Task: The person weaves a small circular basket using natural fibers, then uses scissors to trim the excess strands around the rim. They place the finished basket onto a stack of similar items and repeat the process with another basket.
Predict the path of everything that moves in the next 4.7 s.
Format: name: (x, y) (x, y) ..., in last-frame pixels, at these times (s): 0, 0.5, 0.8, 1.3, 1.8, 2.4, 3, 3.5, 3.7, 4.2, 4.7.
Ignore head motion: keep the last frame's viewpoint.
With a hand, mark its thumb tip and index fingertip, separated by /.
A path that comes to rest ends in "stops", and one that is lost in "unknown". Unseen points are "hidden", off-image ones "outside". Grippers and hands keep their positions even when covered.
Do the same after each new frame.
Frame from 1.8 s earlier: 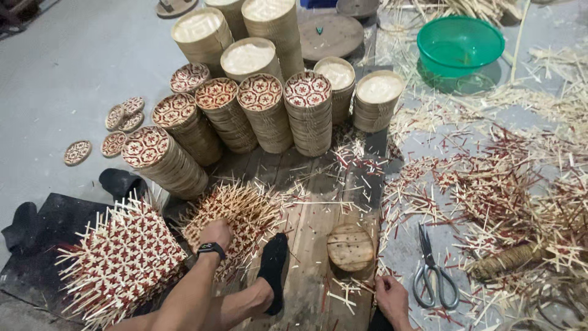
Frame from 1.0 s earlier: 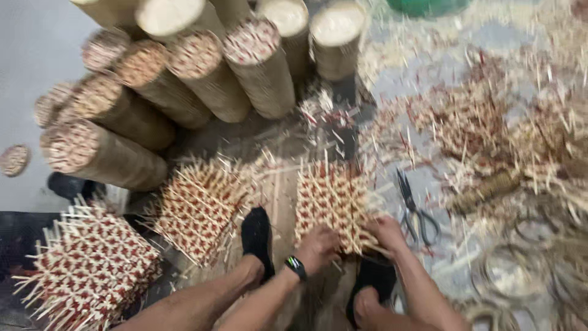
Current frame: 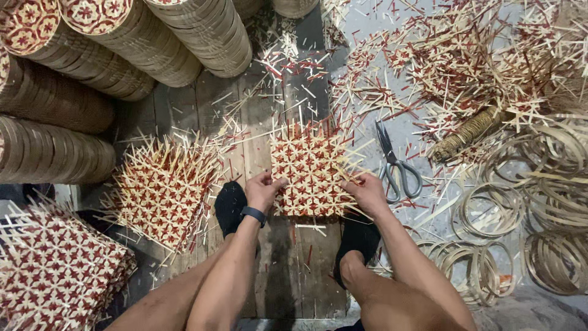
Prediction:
thin bamboo hoop: (488, 212) (488, 212) (488, 212) (485, 221) (485, 227) (486, 230) (442, 217) (364, 263) (341, 250) (328, 209) (310, 193)
left hand: (286, 180)/(276, 169) (297, 210)/(307, 185) (294, 215)/(304, 188) (294, 216)/(303, 187) (298, 209)/(306, 182) (299, 204)/(311, 177) (383, 197)/(382, 166) (309, 167)/(326, 182) (291, 140)/(298, 190) (280, 145)/(299, 167) (269, 142)/(272, 161)
right hand: (342, 185)/(342, 182) (360, 189)/(364, 185) (460, 216)/(470, 214) (453, 227)/(458, 225) (453, 226)/(458, 228) (461, 221)/(465, 224) (465, 197)/(464, 185) (329, 199)/(338, 193) (310, 199)/(316, 191) (302, 170)/(313, 164) (343, 142)/(331, 162)

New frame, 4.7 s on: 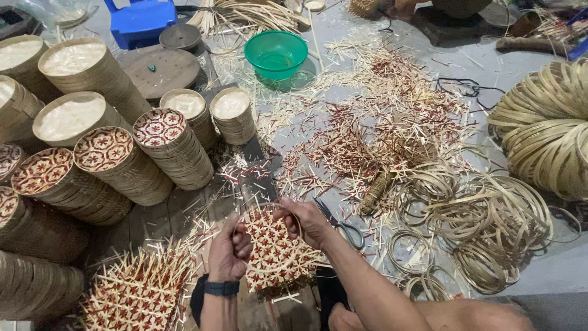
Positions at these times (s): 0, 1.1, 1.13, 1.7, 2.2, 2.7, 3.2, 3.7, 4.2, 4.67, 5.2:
red and cream woven bamboo mat: (274, 251) (274, 251) (274, 251) (274, 251) (274, 251) (274, 251) (274, 251) (274, 251) (274, 251) (269, 207) (269, 198)
thin bamboo hoop: (269, 239) (269, 243) (269, 243) (271, 252) (272, 251) (271, 254) (271, 254) (273, 253) (272, 254) (276, 252) (277, 251)
left hand: (235, 216)/(238, 229) (238, 238)/(239, 240) (241, 240)/(241, 242) (251, 258)/(245, 252) (251, 258)/(247, 249) (251, 256)/(245, 249) (252, 254)/(245, 250) (253, 250)/(246, 249) (255, 251)/(248, 249) (272, 227)/(270, 223) (270, 225)/(269, 223)
right hand: (283, 202)/(280, 218) (288, 229)/(290, 230) (289, 230)/(291, 231) (290, 242)/(292, 236) (289, 239)/(293, 238) (292, 240)/(294, 240) (289, 241)/(291, 240) (290, 240)/(291, 239) (289, 239)/(291, 237) (271, 268)/(278, 285) (281, 252)/(288, 259)

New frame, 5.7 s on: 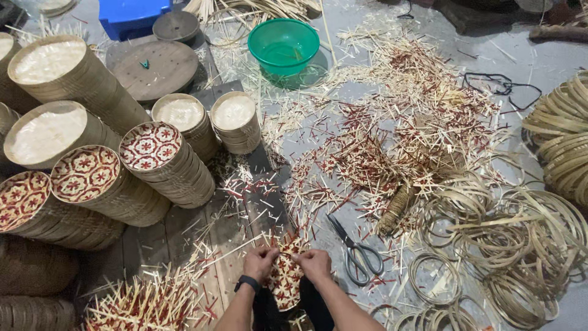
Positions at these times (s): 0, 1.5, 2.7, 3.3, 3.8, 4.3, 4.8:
red and cream woven bamboo mat: (286, 273) (280, 283) (277, 266) (279, 280) (283, 285) (275, 261) (286, 264)
large metal scissors: (354, 248) (354, 248) (354, 248) (354, 248) (352, 256) (349, 295) (337, 275)
round wooden mold: hidden hidden hidden (284, 292) (286, 294) (279, 271) (289, 273)
left hand: (280, 246)/(277, 246) (256, 267)/(252, 270) (292, 285)/(290, 272) (294, 304)/(274, 275) (289, 313)/(281, 278) (289, 284)/(273, 257) (292, 289)/(280, 258)
right hand: (293, 256)/(300, 261) (256, 259)/(268, 255) (401, 228)/(403, 231) (358, 266)/(368, 246) (357, 277)/(361, 266) (347, 309)/(356, 297) (350, 284)/(354, 277)

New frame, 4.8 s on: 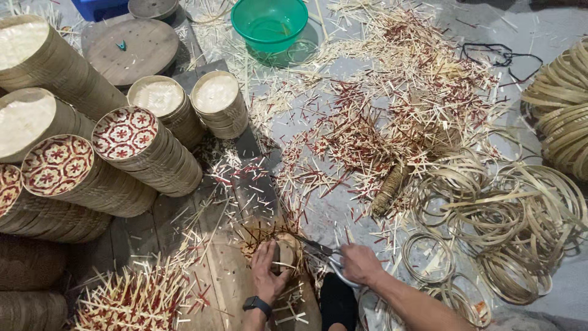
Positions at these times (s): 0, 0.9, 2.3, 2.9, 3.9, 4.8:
large metal scissors: (331, 255) (321, 244) (319, 235) (316, 240) (306, 243) (301, 242)
left hand: (285, 270)/(272, 241) (291, 261)/(268, 241) (292, 271)/(278, 240) (290, 273)/(275, 242) (282, 277)/(281, 246) (285, 267)/(257, 254)
right hand: (344, 264)/(347, 257) (333, 250)/(336, 236) (332, 248)/(332, 234) (329, 240)/(331, 230) (331, 241)/(329, 231) (326, 246)/(327, 236)

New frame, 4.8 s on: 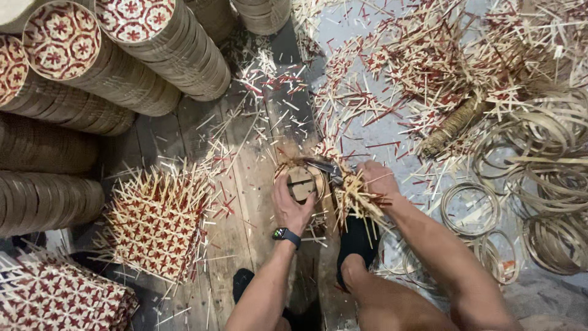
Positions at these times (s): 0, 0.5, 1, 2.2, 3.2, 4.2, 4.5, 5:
red and cream woven bamboo mat: (302, 179) (302, 183) (304, 185) (302, 192) (314, 204) (310, 198) stops
thin bamboo hoop: hidden hidden hidden (302, 192) (314, 204) (310, 198) stops
large metal scissors: (333, 170) (337, 175) (333, 175) (349, 184) (383, 166) stops
round wooden mold: (301, 183) (302, 186) (304, 187) (303, 193) (315, 204) (310, 196) stops
left hand: (312, 193)/(285, 175) (314, 196)/(293, 171) (311, 204)/(307, 175) (315, 199)/(294, 175) (306, 172)/(300, 170) (298, 205)/(301, 199) (297, 205)/(299, 197) (304, 210)/(303, 203)
right hand: (359, 179)/(363, 169) (364, 182)/(368, 176) (358, 180)/(362, 173) (362, 193)/(373, 187) (324, 184)/(331, 183) (326, 205)/(324, 206) stops

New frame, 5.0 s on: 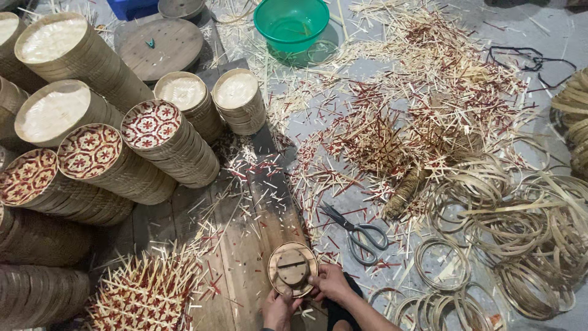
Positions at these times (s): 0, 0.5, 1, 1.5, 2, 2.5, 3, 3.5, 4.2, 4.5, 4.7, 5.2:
red and cream woven bamboo mat: (293, 269) (293, 267) (288, 259) (293, 258) (289, 258) (285, 262) (227, 275) (236, 277) (290, 274) (294, 278) (301, 272) (306, 282)
thin bamboo hoop: (293, 269) (293, 267) (288, 259) (293, 258) (289, 258) (285, 262) (227, 275) (236, 277) (290, 274) (294, 278) (301, 272) (306, 282)
round wooden mold: (292, 268) (293, 266) (296, 259) (298, 260) (293, 261) (290, 265) (285, 270) (298, 272) (282, 261) (276, 256) stops
left hand: (289, 285)/(289, 278) (290, 281)/(288, 275) (280, 276)/(272, 259) (283, 249)/(280, 244) (275, 248)/(277, 247) (267, 249)/(271, 254) (195, 264)/(202, 269) (204, 267)/(220, 277) (267, 268)/(272, 267) (274, 274)/(274, 277) (285, 277)/(288, 279) (286, 276)/(286, 268)
right hand: (309, 278)/(308, 278) (309, 276)/(307, 276) (293, 269)/(308, 244) (290, 275)/(305, 249) (281, 278)/(300, 248) (282, 282)/(300, 251) (290, 277)/(296, 252) (313, 262)/(312, 263) (312, 265)/(309, 259) (317, 268)/(313, 261) (325, 264)/(322, 256) (328, 273)/(326, 263)

